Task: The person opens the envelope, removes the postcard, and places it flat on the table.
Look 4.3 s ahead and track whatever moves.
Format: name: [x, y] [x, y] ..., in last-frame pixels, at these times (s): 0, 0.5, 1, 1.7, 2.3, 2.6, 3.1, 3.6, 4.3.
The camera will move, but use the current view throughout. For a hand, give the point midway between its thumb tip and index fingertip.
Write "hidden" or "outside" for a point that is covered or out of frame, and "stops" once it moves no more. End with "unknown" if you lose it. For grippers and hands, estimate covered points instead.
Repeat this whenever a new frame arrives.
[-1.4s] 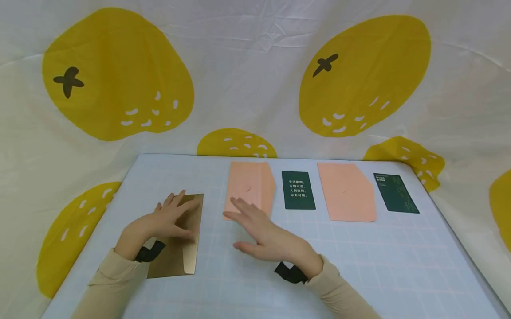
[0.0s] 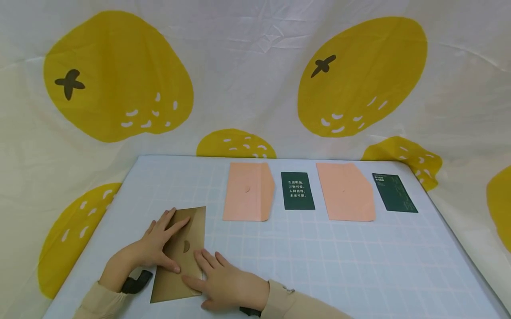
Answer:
gold envelope: [180, 251] [182, 255] [187, 265] [218, 285] [239, 273] [240, 266] [240, 263] [240, 262] [239, 268]
left hand: [180, 245] [185, 258] [191, 273] [224, 292] [245, 281] [248, 272] [248, 267] [244, 271] [245, 282]
right hand: [189, 297] [197, 312] outside outside [252, 312] [256, 301] [251, 288] [247, 274] [244, 288]

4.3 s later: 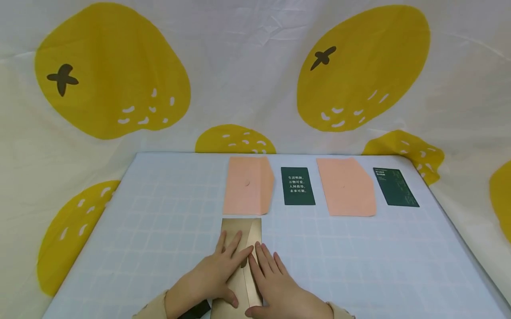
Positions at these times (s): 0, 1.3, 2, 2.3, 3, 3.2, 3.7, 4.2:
left hand: [245, 279] [246, 267] [241, 274] stops
right hand: [244, 285] [245, 278] [243, 277] [245, 277] [245, 277] [246, 278] [253, 273] [267, 277]

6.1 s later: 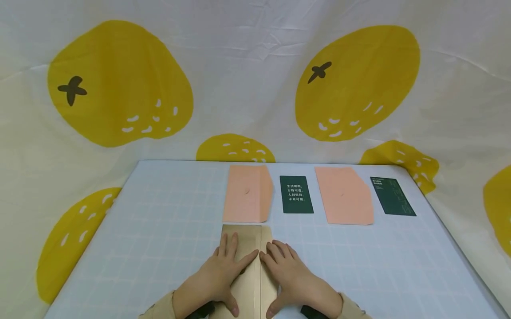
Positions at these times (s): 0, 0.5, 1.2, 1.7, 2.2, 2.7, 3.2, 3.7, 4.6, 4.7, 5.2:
left hand: [248, 285] [260, 275] [259, 272] [259, 271] [261, 273] [258, 268] stops
right hand: [261, 287] [262, 287] [262, 285] [262, 285] [262, 286] [262, 285] [262, 285] [258, 277] stops

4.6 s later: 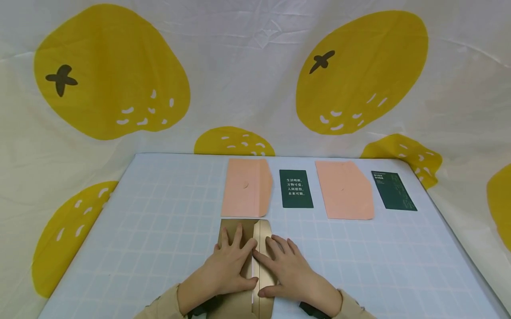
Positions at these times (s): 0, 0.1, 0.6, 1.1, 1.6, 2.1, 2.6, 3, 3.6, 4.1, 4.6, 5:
right hand: [253, 275] [253, 275] [255, 274] [254, 270] [252, 269] [253, 269] [258, 268] [255, 269] [266, 271] [270, 274] [271, 267] [271, 252]

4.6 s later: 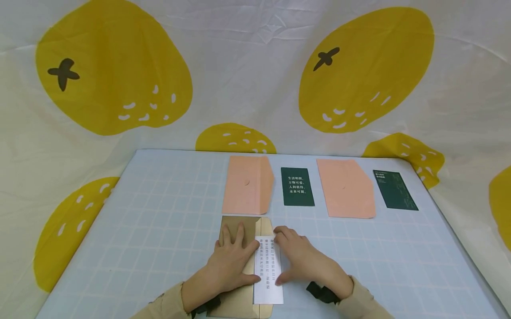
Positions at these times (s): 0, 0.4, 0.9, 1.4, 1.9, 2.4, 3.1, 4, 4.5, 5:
white postcard with teal stripe: [264, 269] [265, 269] [265, 270] [265, 271] [268, 270] [274, 270] [293, 270] [310, 268] stops
right hand: [273, 264] [272, 250] [275, 247] [273, 255] [276, 254] [284, 254] [303, 254] [317, 253] [319, 255] [301, 275]

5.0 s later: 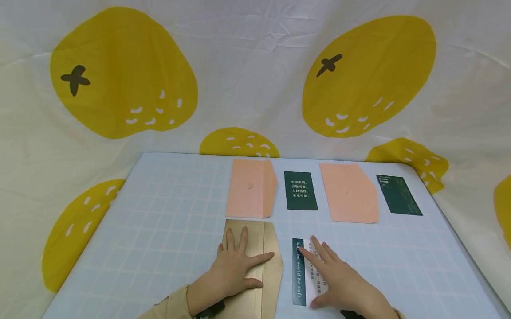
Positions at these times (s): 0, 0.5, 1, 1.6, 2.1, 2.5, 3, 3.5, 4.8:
gold envelope: [246, 268] [245, 269] [245, 270] [244, 271] [229, 273] [208, 271] [176, 262] [156, 240] [147, 217]
white postcard with teal stripe: [312, 272] [313, 272] [312, 272] [311, 273] [304, 274] [289, 276] [259, 275] [222, 263] hidden
left hand: [268, 274] [266, 285] unknown
right hand: [304, 279] [305, 281] [304, 281] [304, 282] [295, 285] [280, 288] [247, 289] [210, 273] unknown

